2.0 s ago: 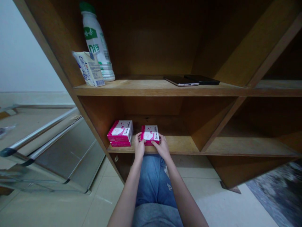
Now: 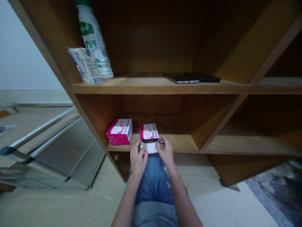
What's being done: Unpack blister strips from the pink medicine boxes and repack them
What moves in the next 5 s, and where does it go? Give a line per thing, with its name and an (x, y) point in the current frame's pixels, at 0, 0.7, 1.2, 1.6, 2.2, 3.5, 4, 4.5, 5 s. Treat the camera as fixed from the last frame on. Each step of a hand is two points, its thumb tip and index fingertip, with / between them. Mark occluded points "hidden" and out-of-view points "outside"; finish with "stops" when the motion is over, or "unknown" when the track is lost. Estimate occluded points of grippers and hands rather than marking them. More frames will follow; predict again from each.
left hand: (145, 150)/(147, 144) (143, 149)/(137, 143) (143, 147)/(139, 140) (144, 147)/(141, 141) (145, 148)/(143, 144) (143, 151)/(143, 145) (143, 151)/(143, 145) (145, 149)/(141, 144) (145, 148)/(141, 143)
right hand: (158, 143)/(160, 135) (152, 147)/(151, 145) (153, 140)/(152, 139) stops

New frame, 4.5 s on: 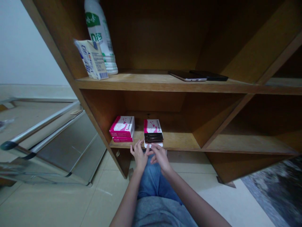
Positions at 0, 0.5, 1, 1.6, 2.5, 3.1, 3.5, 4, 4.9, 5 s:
dark blister strip of vials: (154, 137) (153, 139) (154, 143) (156, 146) (176, 137) (170, 132) stops
white paper leaflet: hidden hidden hidden hidden hidden hidden hidden hidden (168, 139) (175, 132)
left hand: (147, 146)/(143, 141) (147, 146)/(144, 141) (148, 150)/(144, 142) (153, 131)/(155, 128) (152, 135)/(151, 127) (152, 134)/(149, 125) (148, 129)/(150, 126) (146, 127)/(149, 126) stops
right hand: (153, 145)/(151, 144) (152, 145)/(152, 137) (155, 151)/(153, 139) (160, 154)/(153, 146) (178, 143)/(175, 134) (168, 139)/(169, 132) (148, 147)/(148, 139) (146, 141)/(147, 136) (182, 146)/(180, 141) (187, 142)/(186, 138)

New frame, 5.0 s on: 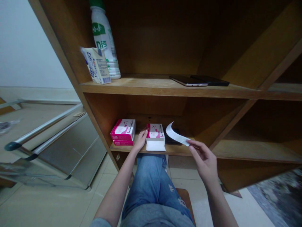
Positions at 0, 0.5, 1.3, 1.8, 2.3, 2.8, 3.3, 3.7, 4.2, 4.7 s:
pink and white medicine box: (155, 134) (156, 133) (160, 145) stops
pink and white medicine box: (123, 129) (123, 129) (123, 129) (125, 129) (126, 128) (150, 126) (155, 126) stops
white paper leaflet: (176, 136) (186, 137) stops
left hand: (147, 131)/(149, 130) (147, 131)/(149, 130) (146, 132)/(148, 129) (123, 131)/(122, 125) (124, 130)/(121, 125) (149, 129)/(147, 126) (155, 130)/(151, 127) (153, 133)/(151, 127) (151, 131)/(150, 128) (152, 132)/(149, 125)
right hand: (189, 147)/(187, 143) (185, 148)/(185, 143) (182, 144)/(182, 141) (139, 139)/(139, 131) (129, 134)/(130, 126) (156, 133)/(157, 124) (163, 135)/(161, 125) (163, 134)/(162, 126) stops

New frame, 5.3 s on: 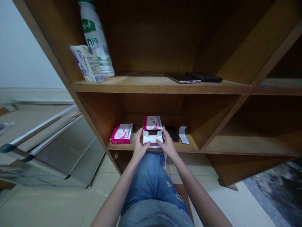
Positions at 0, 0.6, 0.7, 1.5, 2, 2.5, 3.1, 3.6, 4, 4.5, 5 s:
dark blister strip of vials: (152, 132) (152, 132) (152, 132) (152, 132) (150, 132) (150, 133) (150, 134) (151, 136) (152, 138) stops
left hand: (149, 141)/(142, 128) (150, 141)/(152, 134) (150, 143)/(151, 134) (149, 144)/(140, 135) stops
right hand: (156, 139)/(161, 125) (157, 133)/(160, 125) (157, 132)/(160, 126) (165, 133)/(165, 129) (155, 133)/(154, 132) (154, 136)/(154, 137) (153, 138)/(148, 133) (154, 142)/(148, 135) (153, 144)/(148, 139) (155, 148)/(151, 144) (160, 146)/(156, 142)

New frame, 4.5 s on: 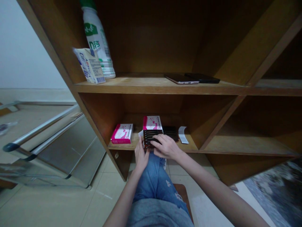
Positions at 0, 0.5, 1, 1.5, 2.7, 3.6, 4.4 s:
dark blister strip of vials: (152, 139) (154, 137) (175, 126) (171, 126) (171, 129) stops
right hand: (155, 148)/(151, 143) (160, 145)/(156, 141) (180, 133)/(179, 128) (174, 130)/(173, 128) (173, 138)/(169, 134) (164, 141)/(160, 138) (142, 135)/(148, 132)

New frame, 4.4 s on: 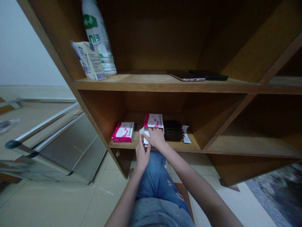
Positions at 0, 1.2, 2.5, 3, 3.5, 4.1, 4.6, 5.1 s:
white paper leaflet: hidden (160, 136) (186, 131) stops
left hand: (149, 144)/(140, 134) (150, 144)/(140, 134) (150, 144)/(140, 134) (150, 144)/(140, 134) (150, 142)/(141, 133) (146, 141)/(146, 138) (141, 136)/(140, 133) (145, 137)/(141, 129)
right hand: (143, 133)/(149, 131) (170, 131)/(168, 130) (189, 129)/(189, 128) unknown

